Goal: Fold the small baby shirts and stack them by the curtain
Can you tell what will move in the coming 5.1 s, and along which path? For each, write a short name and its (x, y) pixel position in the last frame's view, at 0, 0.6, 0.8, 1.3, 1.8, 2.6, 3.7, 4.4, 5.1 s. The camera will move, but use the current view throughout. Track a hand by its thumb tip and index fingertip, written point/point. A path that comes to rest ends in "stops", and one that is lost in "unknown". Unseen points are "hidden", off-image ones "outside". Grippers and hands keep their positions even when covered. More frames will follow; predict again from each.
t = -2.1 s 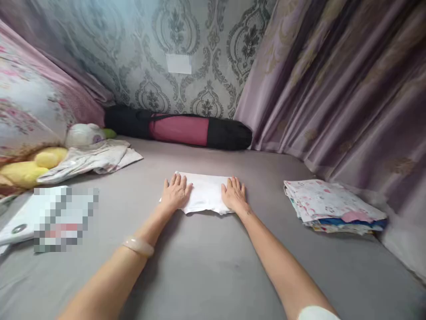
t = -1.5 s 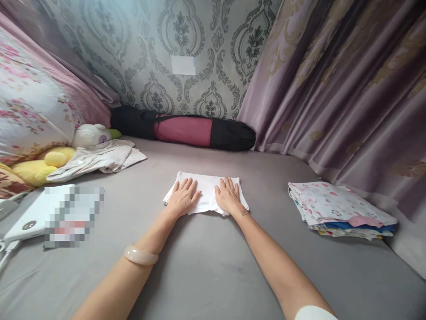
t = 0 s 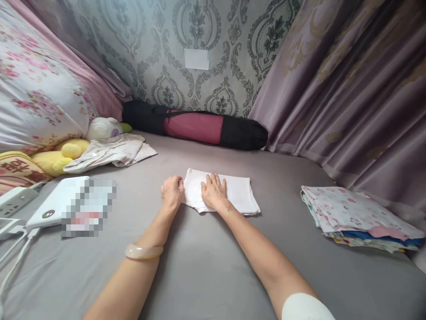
left hand: (180, 181)/(183, 181) (175, 178)/(177, 177) (173, 178)/(176, 177) (173, 177)/(175, 176) (173, 177)/(176, 177) (180, 177)/(183, 176) (193, 187)/(198, 184) stops
right hand: (203, 182)/(207, 175) (193, 182)/(198, 173) (191, 182)/(196, 173) (185, 177)/(188, 169) (183, 179)/(187, 171) (188, 184)/(190, 174) (212, 186)/(214, 177) (222, 188)/(224, 180) (234, 185)/(239, 179)

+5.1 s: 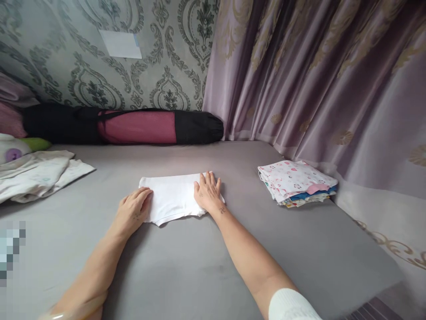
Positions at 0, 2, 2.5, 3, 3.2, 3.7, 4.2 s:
plain white baby shirt: (180, 196) (176, 199) (236, 169) (297, 164) (306, 163) (312, 171) (304, 176)
left hand: (149, 198)/(154, 194) (155, 190)/(142, 191) (213, 159)/(204, 159) (280, 157)/(272, 159) (287, 159)/(281, 161) (289, 172)/(281, 174) (284, 179)/(273, 172)
right hand: (196, 183)/(201, 174) (213, 187)/(212, 185) (265, 160)/(262, 161) (329, 152)/(322, 153) (338, 148)/(334, 149) (346, 152)/(342, 151) (338, 163)/(329, 162)

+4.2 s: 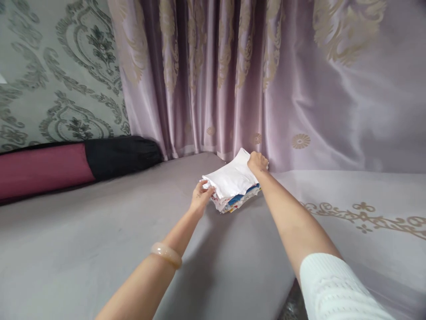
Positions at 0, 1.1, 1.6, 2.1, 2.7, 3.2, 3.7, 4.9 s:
plain white baby shirt: (233, 178) (231, 180) (232, 180) (201, 192) stops
cream patterned long-sleeve baby shirt: hidden hidden outside outside outside outside hidden (60, 222)
left hand: (217, 187)/(209, 182) (123, 235)/(122, 229) (123, 234)/(128, 226) (121, 233)/(127, 226) outside unknown
right hand: (255, 159)/(251, 159) (239, 166)/(240, 166) (217, 179)/(218, 174) (202, 198)/(199, 190) (141, 249)/(143, 246) (146, 246)/(146, 242) (142, 247)/(143, 245) (139, 243)/(140, 247)

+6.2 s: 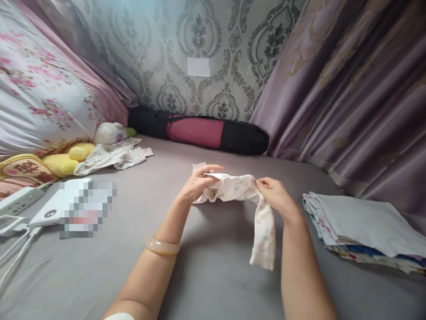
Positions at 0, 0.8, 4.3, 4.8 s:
cream patterned long-sleeve baby shirt: (236, 189) (230, 190) (235, 167) (234, 169)
left hand: (218, 181)/(221, 171) (218, 167)/(218, 168) (205, 130)/(201, 127) (222, 124)/(216, 127)
right hand: (255, 182)/(253, 186) (240, 179)/(236, 176) (284, 153)/(277, 158) (288, 145)/(275, 148)

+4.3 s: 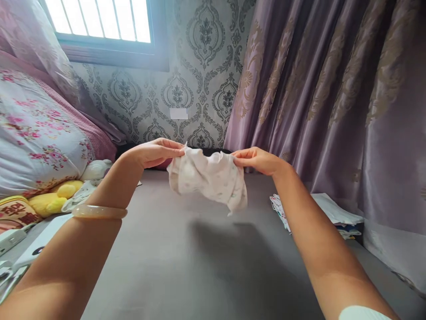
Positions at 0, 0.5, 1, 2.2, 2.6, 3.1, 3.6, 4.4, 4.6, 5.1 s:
cream patterned long-sleeve baby shirt: (209, 178) (209, 179) (206, 196) (209, 179) (208, 175) (203, 198) (201, 223) (201, 227) stops
left hand: (186, 155)/(184, 154) (195, 151)/(193, 153) unknown
right hand: (231, 163)/(231, 167) (231, 158)/(229, 162) (231, 155)/(231, 159) (234, 148)/(235, 152) (235, 149)/(235, 148) (245, 161)/(244, 159) (226, 183)/(226, 182) (219, 187)/(220, 188) (218, 186)/(219, 188) (216, 190)/(216, 190)

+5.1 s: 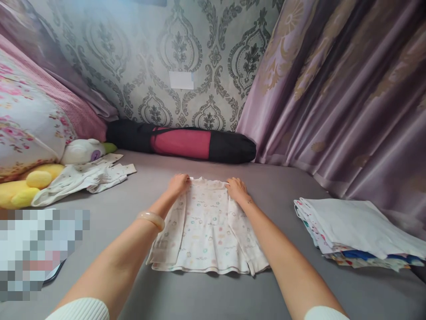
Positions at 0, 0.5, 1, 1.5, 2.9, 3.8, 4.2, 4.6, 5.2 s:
cream patterned long-sleeve baby shirt: (208, 228) (206, 228) (210, 224) (209, 223) (209, 220) (208, 222) (208, 222) (207, 221) (205, 219)
left hand: (189, 181)/(190, 181) (195, 181)/(194, 182) (201, 187)/(202, 182) (227, 201)/(233, 199) (238, 208)/(240, 201) (241, 211)/(242, 212) (239, 213)/(245, 209) (238, 213)/(242, 207) (237, 213)/(236, 206)
right hand: (226, 185)/(225, 184) (219, 183)/(220, 183) (234, 187)/(234, 186) (246, 224)/(248, 229) (287, 204)/(281, 203) (251, 195)/(248, 191) (256, 191)/(250, 188) (236, 192)/(234, 188) (268, 207)/(269, 199)

